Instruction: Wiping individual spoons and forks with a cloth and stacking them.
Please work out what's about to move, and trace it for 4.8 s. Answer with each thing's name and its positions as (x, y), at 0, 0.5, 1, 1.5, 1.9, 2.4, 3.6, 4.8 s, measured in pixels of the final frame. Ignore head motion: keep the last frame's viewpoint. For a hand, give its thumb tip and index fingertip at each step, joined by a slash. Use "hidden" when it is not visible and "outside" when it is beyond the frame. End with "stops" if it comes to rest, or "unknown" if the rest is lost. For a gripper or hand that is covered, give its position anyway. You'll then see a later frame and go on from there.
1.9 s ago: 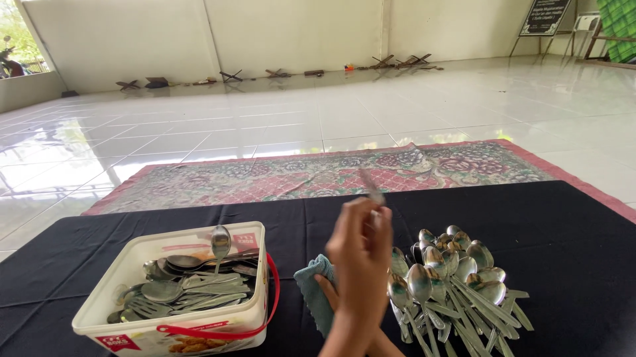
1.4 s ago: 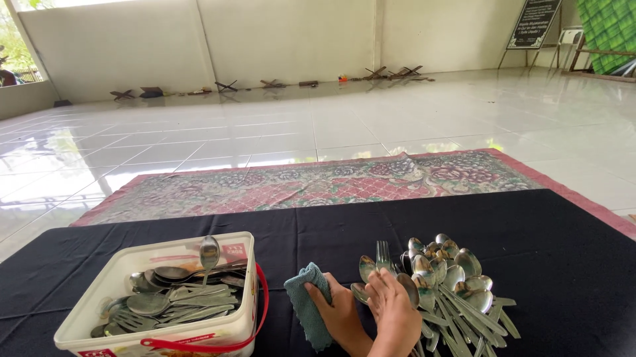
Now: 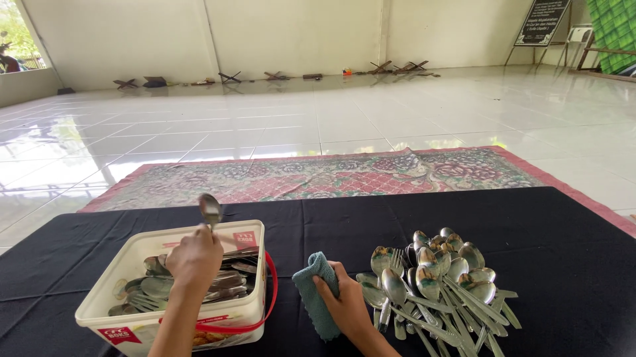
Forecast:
blue-green cloth: (317, 293) (358, 237) (333, 259) (305, 269) (350, 258) (352, 262) (333, 257) (337, 280)
steel spoon: (211, 226) (318, 234) (324, 276) (309, 268) (317, 268) (329, 268) (329, 280) (321, 278)
left hand: (213, 236)/(205, 242) (319, 243)/(329, 241) (325, 280)/(333, 267) (306, 274)/(316, 275) (337, 286)/(340, 264) (330, 280)/(342, 269) (332, 293)/(337, 273) (317, 287)/(301, 260)
right hand: (316, 277)/(319, 270) (368, 227)/(370, 207) (330, 266)/(326, 249) (305, 279)/(302, 263) (348, 233)/(352, 228) (340, 248)/(341, 233) (338, 261)/(336, 243) (331, 261)/(327, 261)

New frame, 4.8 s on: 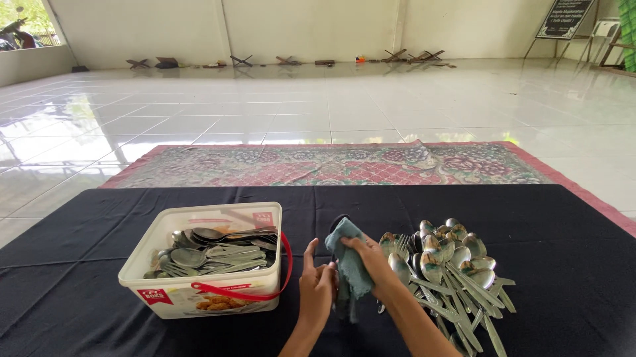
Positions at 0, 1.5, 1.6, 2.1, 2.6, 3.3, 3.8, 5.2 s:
blue-green cloth: (350, 258) (355, 258) (354, 260) (365, 250) (342, 283) (319, 271) (319, 271) (328, 282)
steel spoon: (338, 253) (351, 224) (347, 224) (319, 219) (308, 218) (377, 260) (377, 272) (373, 290)
left hand: (330, 263)/(316, 239) (345, 222)/(345, 216) (336, 217)/(341, 210) (297, 188)/(299, 181) (287, 198)/(287, 189) (373, 234)/(372, 229) (364, 246)/(362, 235) (227, 258)/(221, 248)
right hand: (344, 241)/(341, 241) (346, 243)/(341, 230) (342, 248)/(338, 237) (360, 231)/(358, 222) (327, 263)/(319, 273) (326, 269)/(330, 275) (324, 265)/(332, 257) (331, 267)/(339, 243)

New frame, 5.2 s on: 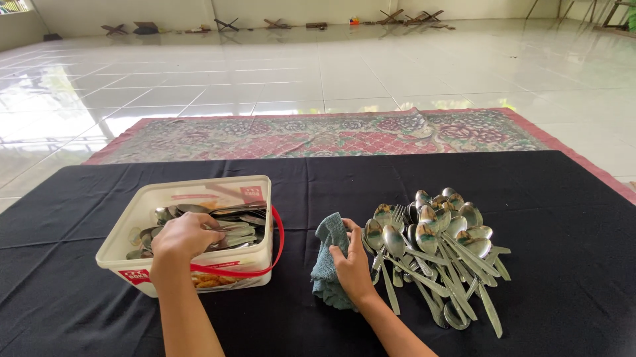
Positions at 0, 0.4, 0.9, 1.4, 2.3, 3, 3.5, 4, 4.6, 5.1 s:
blue-green cloth: (329, 260) (332, 261) (342, 255) (353, 236) (333, 194) (336, 190) (335, 194) (363, 183) (358, 183) (378, 192)
steel spoon: (214, 236) (211, 213) (281, 180) (324, 215) (318, 199) (317, 204) (315, 204) (336, 194) (341, 200) (349, 203)
left hand: (223, 239)/(216, 228) (220, 223)/(215, 218) (271, 164)/(271, 164) (313, 196)/(312, 208) (319, 193)/(332, 196) (321, 192)/(337, 194) (320, 191)/(334, 193) (335, 201)/(341, 190) (340, 208)/(349, 195) (344, 210)/(352, 202)
right hand: (333, 245)/(340, 220) (334, 246)/(342, 222) (353, 226)/(328, 219) (351, 221)/(351, 205) (333, 193)/(328, 171) (333, 192)/(331, 168) (331, 192)/(330, 171) (362, 170)/(367, 164) (356, 169)/(359, 161) (385, 158)/(378, 159)

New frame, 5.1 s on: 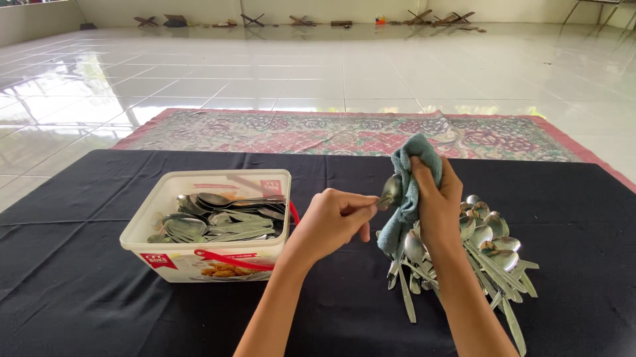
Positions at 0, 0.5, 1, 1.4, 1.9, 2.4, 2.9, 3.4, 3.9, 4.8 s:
blue-green cloth: (407, 193) (363, 194) (346, 219) (331, 249) (338, 252) (337, 252) (336, 249) (339, 248) (339, 248) (359, 226)
steel spoon: (380, 203) (343, 162) (321, 157) (381, 176) (421, 230) (413, 231) stops
steel spoon: hidden hidden hidden (234, 203) (234, 203) (234, 203) (228, 200) (223, 198) (221, 172) (337, 256)
left hand: (372, 210)/(379, 202) (345, 174)/(344, 162) (320, 166)/(320, 150) (379, 197)/(391, 190) (459, 249)/(413, 224) (464, 250)/(418, 218) (255, 171)/(250, 176) (207, 197)/(205, 189) (192, 148)/(184, 145) (336, 231)/(345, 227)
right hand: (416, 159)/(409, 160) (371, 171)/(371, 163) (337, 213)/(337, 194) (334, 235)/(349, 213) (338, 235)/(346, 217) (339, 234)/(346, 217) (339, 233)/(347, 216) (341, 232)/(348, 216) (340, 232)/(347, 214) (359, 229)/(351, 210)

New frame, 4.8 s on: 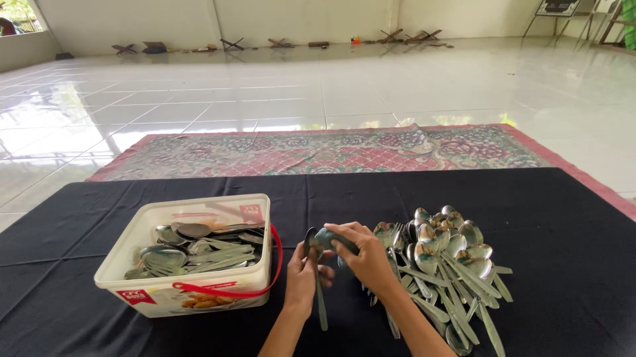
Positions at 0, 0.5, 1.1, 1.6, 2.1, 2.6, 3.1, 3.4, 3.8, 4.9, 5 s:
blue-green cloth: (335, 242) (347, 238) (346, 234) (339, 245) (350, 229) (352, 229) (345, 244) (349, 231) (350, 244) (347, 246) (350, 238)
steel spoon: (316, 273) (327, 263) (326, 255) (325, 254) (328, 257) (329, 258) (328, 259) (329, 257) (329, 253) stops
left hand: (315, 248)/(323, 243) (330, 256)/(339, 244) (327, 253)/(340, 249) (326, 254)/(340, 249) (330, 257)/(338, 235) (331, 257)/(340, 236) (330, 255)/(342, 245) (330, 256)/(341, 235) stops
right hand: (335, 244)/(326, 226) (341, 228)/(337, 218) (343, 235)/(340, 225) (330, 241)/(330, 233) (343, 227)/(344, 217) (344, 224)/(343, 214) (332, 238)/(331, 230) (341, 231)/(342, 223) (337, 236)/(336, 227) (335, 242)/(333, 233) (339, 233)/(338, 222)

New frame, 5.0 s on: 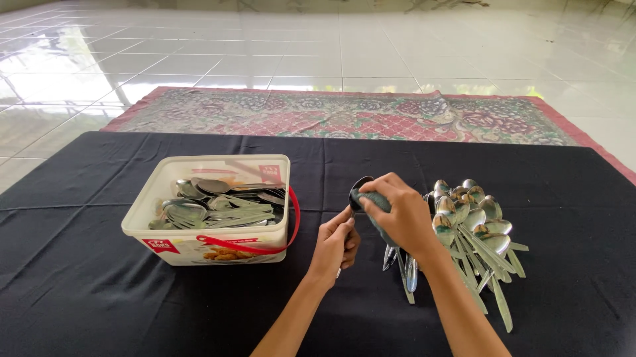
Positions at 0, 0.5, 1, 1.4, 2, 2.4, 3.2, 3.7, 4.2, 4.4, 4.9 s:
blue-green cloth: (374, 206) (365, 212) (366, 214) (376, 199) (363, 210) (378, 199) (378, 223) (378, 212) (371, 224) (390, 206) (389, 213)
left hand: (350, 221)/(360, 199) (350, 220)/(364, 215) (350, 221)/(363, 206) (352, 222)/(360, 199) (351, 221)/(363, 205) (354, 223)/(367, 206) (351, 225)/(368, 227) (356, 230)/(365, 216) stops
right hand: (363, 200)/(363, 190) (354, 210)/(355, 202) (355, 211)/(355, 202) (367, 193)/(368, 184) (357, 205)/(358, 197) (370, 195)/(371, 186) (361, 217)/(361, 210) (367, 207)/(366, 198) (359, 225)/(359, 214) (382, 188)/(384, 181) (381, 204)/(381, 197)

